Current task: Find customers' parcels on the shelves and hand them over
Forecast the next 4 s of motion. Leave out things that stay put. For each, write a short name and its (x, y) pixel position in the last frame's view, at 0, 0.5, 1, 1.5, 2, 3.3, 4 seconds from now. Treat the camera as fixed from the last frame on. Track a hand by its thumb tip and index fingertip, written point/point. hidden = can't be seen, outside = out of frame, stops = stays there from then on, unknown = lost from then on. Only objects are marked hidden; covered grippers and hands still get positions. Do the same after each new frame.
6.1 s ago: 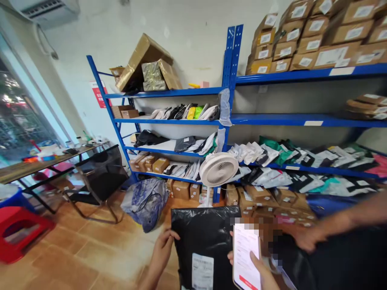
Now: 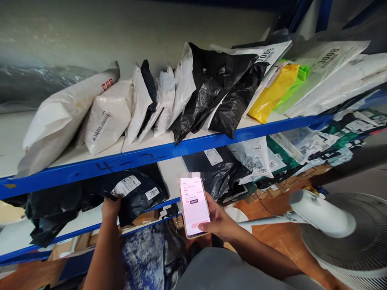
smartphone: (195, 206) (195, 208) (209, 213) (311, 232) (376, 217) (382, 127) (384, 73)
dark plastic mailer bag with white labels: (134, 193) (120, 199) stops
left hand: (122, 193)/(110, 193) (184, 191)/(189, 187) (196, 194)/(203, 192) (233, 132)/(245, 106) (283, 108)/(279, 92) (286, 60)/(270, 53) (292, 82)/(275, 44)
right hand: (200, 231)/(196, 195) (198, 230)/(196, 198) (228, 241)/(208, 204) (361, 250)/(294, 220) outside/(354, 192) outside/(367, 107) outside/(360, 59)

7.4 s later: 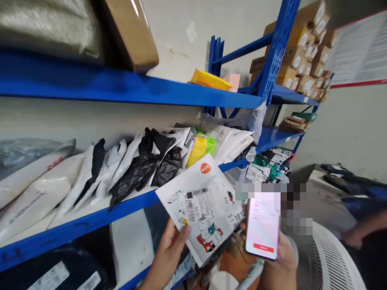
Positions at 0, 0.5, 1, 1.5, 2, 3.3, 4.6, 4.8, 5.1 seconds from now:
white printed envelope marked 1012: (201, 208) outside outside outside outside outside outside outside outside
left hand: (185, 225)/(181, 205) outside outside outside outside outside outside outside outside

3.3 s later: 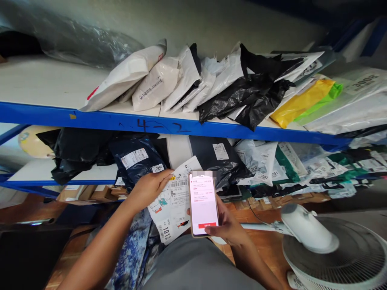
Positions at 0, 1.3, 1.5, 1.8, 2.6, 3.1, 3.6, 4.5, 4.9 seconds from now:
smartphone: (204, 204) (203, 197) (202, 199) (202, 199) (203, 199) (204, 195) (201, 193) (202, 186) (202, 186)
white printed envelope marked 1012: (177, 200) (176, 192) (176, 193) (176, 195) (178, 194) (172, 200) (171, 198) (172, 187) (173, 185)
left hand: (172, 178)/(177, 176) (172, 173)/(175, 171) (171, 176)/(173, 172) (171, 177)/(173, 174) (173, 177)/(176, 174) (170, 187)/(175, 179) (170, 191)/(175, 178) (174, 181)/(175, 168) (173, 179)/(175, 167)
right hand: (208, 234)/(202, 193) (206, 200)/(205, 184) (206, 187)/(200, 187) (204, 185)/(201, 188) (210, 186)/(200, 188) (221, 194)/(207, 183) (215, 196)/(205, 182) (206, 207)/(203, 178) (206, 205)/(203, 176)

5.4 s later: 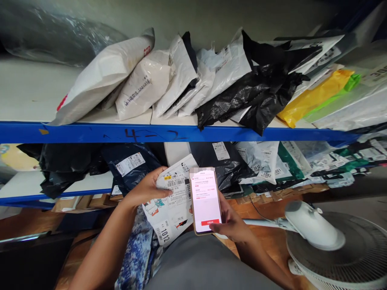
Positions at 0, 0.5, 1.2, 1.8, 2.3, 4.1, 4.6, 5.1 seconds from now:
smartphone: (206, 201) (206, 200) (205, 200) (206, 201) (204, 199) (383, 168) outside outside
white printed envelope marked 1012: (172, 200) (172, 197) (173, 197) (173, 197) (187, 196) (265, 165) stops
white printed envelope marked 1009: hidden hidden hidden hidden hidden (340, 40) (340, 40) (337, 31)
left hand: (173, 193)/(173, 177) (173, 190)/(173, 175) (173, 189)/(173, 174) (174, 189)/(173, 173) (188, 182)/(188, 186) (336, 141)/(376, 134) (360, 53)/(351, 36) (352, 55)/(333, 61)
right hand: (211, 227)/(207, 188) (211, 228)/(207, 187) (210, 225)/(207, 186) (212, 227)/(207, 187) (207, 216)/(205, 186) outside/(377, 146) outside unknown

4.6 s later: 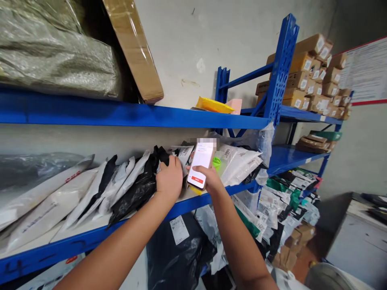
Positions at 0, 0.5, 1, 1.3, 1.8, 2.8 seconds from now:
smartphone: (201, 164) (206, 209) (215, 275) outside outside outside
white printed envelope marked 1009: (183, 155) (178, 155) (209, 198) (153, 271) outside outside
left hand: (178, 168)/(177, 160) (174, 170)/(176, 169) (191, 234)/(188, 215) outside outside outside

